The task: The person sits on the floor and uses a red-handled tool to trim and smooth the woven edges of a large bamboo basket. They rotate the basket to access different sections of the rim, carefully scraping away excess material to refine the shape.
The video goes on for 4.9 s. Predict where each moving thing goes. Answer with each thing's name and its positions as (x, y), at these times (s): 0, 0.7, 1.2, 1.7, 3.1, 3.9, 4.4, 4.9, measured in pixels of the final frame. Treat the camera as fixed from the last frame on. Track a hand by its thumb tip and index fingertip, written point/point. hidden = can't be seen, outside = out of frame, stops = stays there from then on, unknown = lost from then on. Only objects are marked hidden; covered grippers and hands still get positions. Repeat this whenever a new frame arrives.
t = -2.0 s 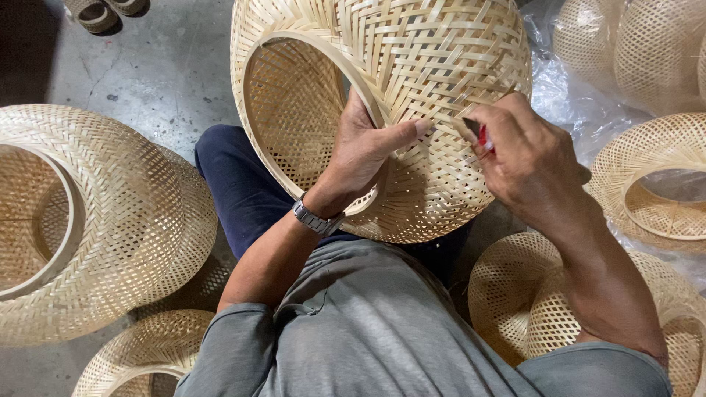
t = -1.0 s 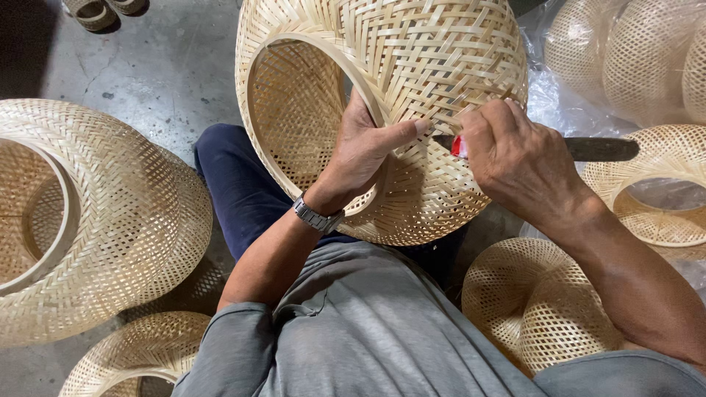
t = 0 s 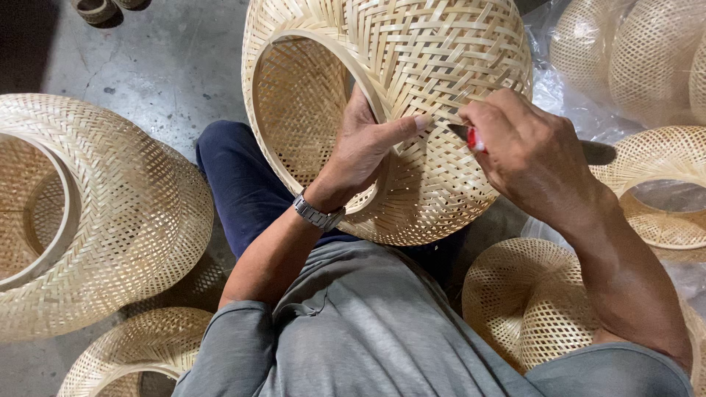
round woven bamboo basket: (387, 99) (390, 87) (387, 84) (395, 102) (402, 82) (397, 88) (393, 89) (387, 86)
knife with red band and dark handle: (529, 143) (583, 101) (512, 117) hidden (477, 158) (520, 166) (525, 157) (528, 151)
left hand: (419, 121)/(405, 71) (411, 102)/(403, 59) (374, 131)/(378, 74) (369, 170)/(383, 111) (344, 21)/(365, 30) (363, 21)/(374, 24) stops
right hand: (465, 138)/(469, 108) (550, 47)/(560, 48) (516, 54)/(492, 74) (505, 63)/(472, 80) (500, 109)/(476, 124) (473, 147)/(484, 113) (445, 148)/(467, 83) (445, 141)/(434, 105)

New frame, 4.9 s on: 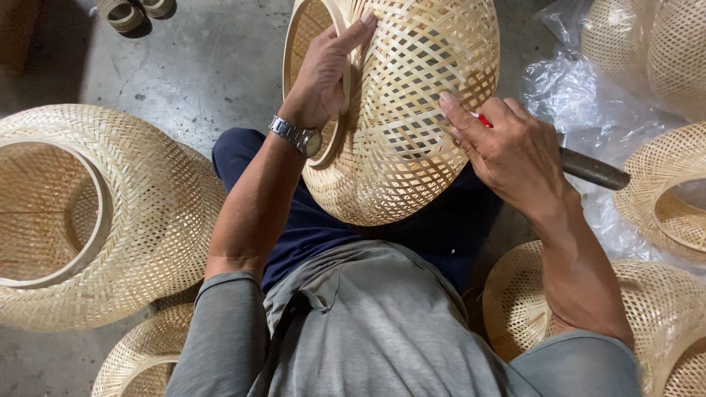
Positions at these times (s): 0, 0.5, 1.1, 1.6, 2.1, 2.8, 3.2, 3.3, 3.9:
round woven bamboo basket: (393, 84) (385, 82) (382, 78) (398, 66) (415, 67) (411, 68) (406, 78) (407, 79) (409, 74)
knife with red band and dark handle: (541, 146) (566, 131) (690, 145) (547, 157) (532, 155) (547, 148) (564, 137) (573, 134) (521, 168)
left hand: (363, 24)/(377, 23) (374, 35)/(375, 24) (368, 28)/(370, 16) (325, 3)/(355, 3) (317, 5)/(349, 4) (321, 10)/(351, 8) (330, 16)/(357, 22) (330, 15)/(358, 23) (325, 13)/(353, 19)
right hand: (453, 138)/(440, 101) (490, 113)/(460, 83) (621, 57)/(629, 31) (508, 117)/(511, 96) (455, 140)/(487, 74) (459, 135)/(432, 101) (469, 133)/(442, 118) (478, 122)/(457, 102) (455, 153)/(474, 97)

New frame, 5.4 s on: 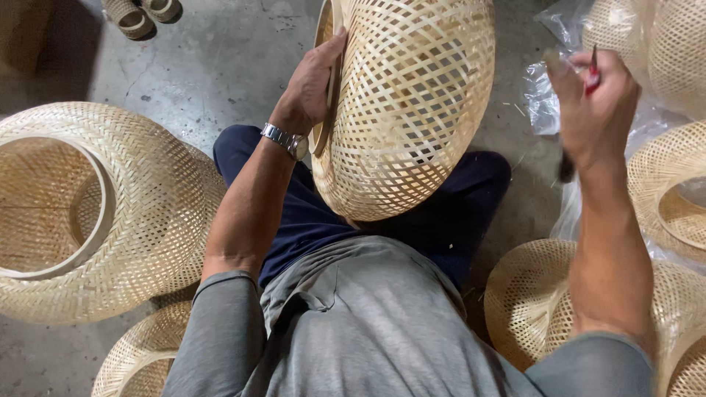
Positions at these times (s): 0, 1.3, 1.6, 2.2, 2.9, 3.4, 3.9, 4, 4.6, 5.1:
round woven bamboo basket: (404, 81) (425, 78) (434, 52) (418, 64) (411, 51) (431, 49) (410, 64) (413, 62) (408, 62) (424, 57)
knife with red band and dark handle: (580, 115) (512, 145) (498, 143) (493, 133) (489, 124) (516, 111) (471, 160) (468, 162) (479, 147) (481, 143)
left hand: (338, 34)/(364, 45) (329, 25)/(356, 55) (352, 34)/(372, 45) (328, 16)/(353, 51) (344, 54)/(362, 70) (301, 52)/(351, 57) (333, 52)/(354, 68) (338, 57)/(356, 74) (355, 95)/(366, 108) (336, 30)/(368, 56)
right hand: (551, 69)/(568, 66) (511, 92)/(500, 118) (529, 68)/(493, 85) (492, 90)/(479, 99) (515, 55)/(487, 82) (529, 62)/(498, 64) (486, 101)/(466, 124) (481, 103)/(462, 124) (502, 70)/(474, 86) (505, 97)/(478, 84)

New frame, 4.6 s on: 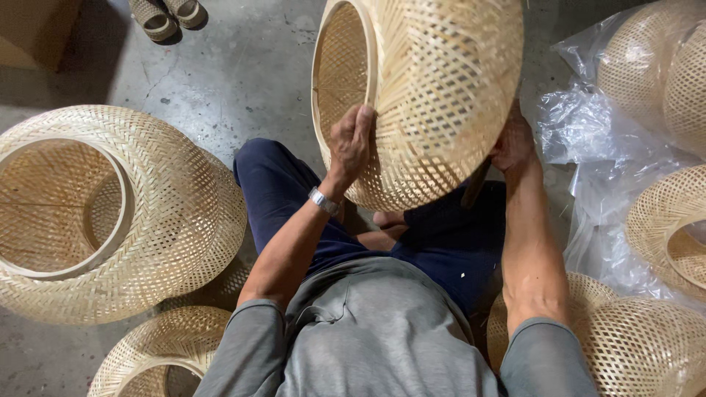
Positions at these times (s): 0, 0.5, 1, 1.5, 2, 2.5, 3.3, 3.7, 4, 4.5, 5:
round woven bamboo basket: (419, 77) (436, 72) (415, 70) (422, 73) (427, 72) (411, 78) (412, 110) (414, 109) (413, 100) (427, 88) (417, 85)
knife with red band and dark handle: (485, 163) (488, 159) (491, 155) (496, 148) (501, 140) (475, 165) (495, 160) (510, 163) (521, 151) (508, 157) (487, 181)
left hand: (366, 108)/(376, 121) (350, 43)/(380, 69) (352, 75)/(370, 89) (371, 105)/(377, 121) (349, 60)/(377, 75) (341, 75)/(364, 80) (357, 110)/(376, 122) (356, 114)/(376, 122) (353, 121)/(371, 130) (303, 112)/(348, 104) (334, 76)/(357, 96)
right hand: (512, 89)/(484, 103) (514, 116)/(487, 101) (516, 98)/(482, 113) (497, 90)/(476, 72) (513, 107)/(485, 98) (500, 108)/(474, 118) (443, 159)/(445, 130) (457, 154)/(468, 126) (519, 94)/(507, 102) (507, 116)/(493, 109) (509, 129)/(477, 145)

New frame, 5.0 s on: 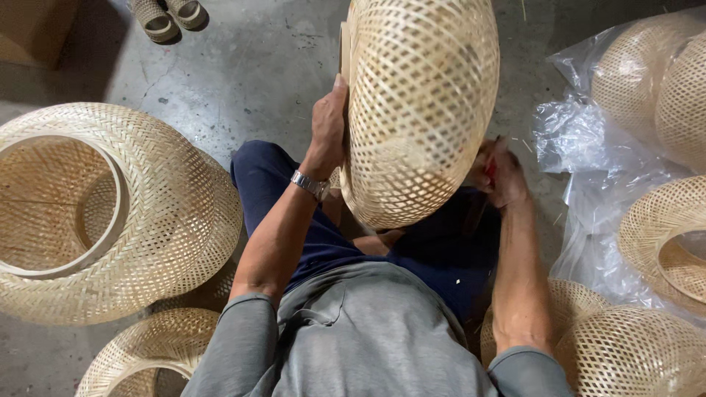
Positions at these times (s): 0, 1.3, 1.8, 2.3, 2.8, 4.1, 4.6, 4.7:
round woven bamboo basket: (419, 94) (400, 107) (375, 84) (394, 107) (401, 116) (458, 125) (463, 130) (464, 132)
knife with red band and dark handle: (484, 190) (479, 197) (443, 247) (483, 199) (471, 169) (430, 226) (411, 233) (412, 233)
left hand: (338, 81)/(360, 102) (331, 89)/(352, 97) (327, 108)/(341, 118) (327, 135)/(334, 142) (318, 147)/(334, 148) (294, 201)/(280, 162) (365, 133)/(295, 14) (398, 142)/(348, 5)
right hand: (507, 139)/(476, 154) (479, 146)/(474, 154) (447, 211)/(438, 205) (491, 159)/(480, 156) (488, 120)/(470, 134) (364, 208)/(376, 196) (353, 216)/(369, 200) (350, 221)/(371, 209)

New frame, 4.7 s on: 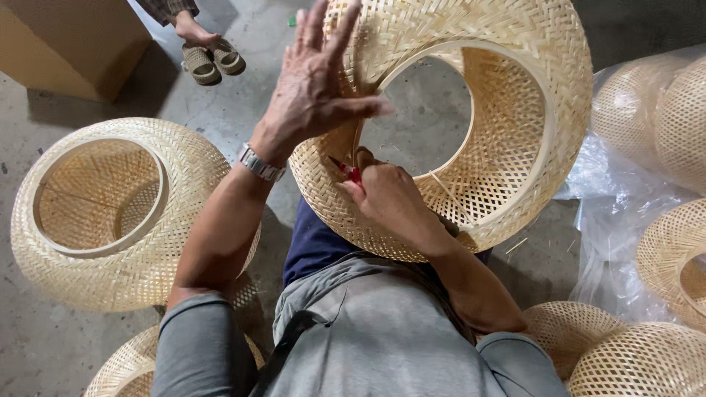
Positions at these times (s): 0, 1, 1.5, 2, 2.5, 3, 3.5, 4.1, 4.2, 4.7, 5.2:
round woven bamboo basket: (439, 112) (431, 115) (438, 99) (385, 64) (398, 76) (394, 76) (394, 83) (396, 89) (399, 91) stops
knife with red band and dark handle: (397, 200) (570, 111) (537, 136) (529, 131) (517, 106) (514, 108) (516, 114) (550, 112) (538, 118) (533, 116) (523, 118)
left hand: (386, 115)/(350, 9) (436, 80)/(441, 73) (432, 18)/(445, 28) (406, 35)/(422, 27) (410, 51)/(430, 42) (412, 54)/(429, 43) (411, 65)/(428, 54) (409, 64)/(427, 55) (411, 65)/(428, 58) (414, 69)/(430, 59) (413, 71)/(426, 65)
right hand: (345, 184)/(364, 179) (532, 86)/(543, 78) (498, 94)/(527, 84) (480, 105)/(503, 69) (445, 89)/(470, 31) (446, 86)/(468, 31) (447, 87)/(450, 55) (490, 80)/(502, 42) (464, 100)/(472, 57) (454, 103)/(459, 58) (442, 107)/(442, 79)

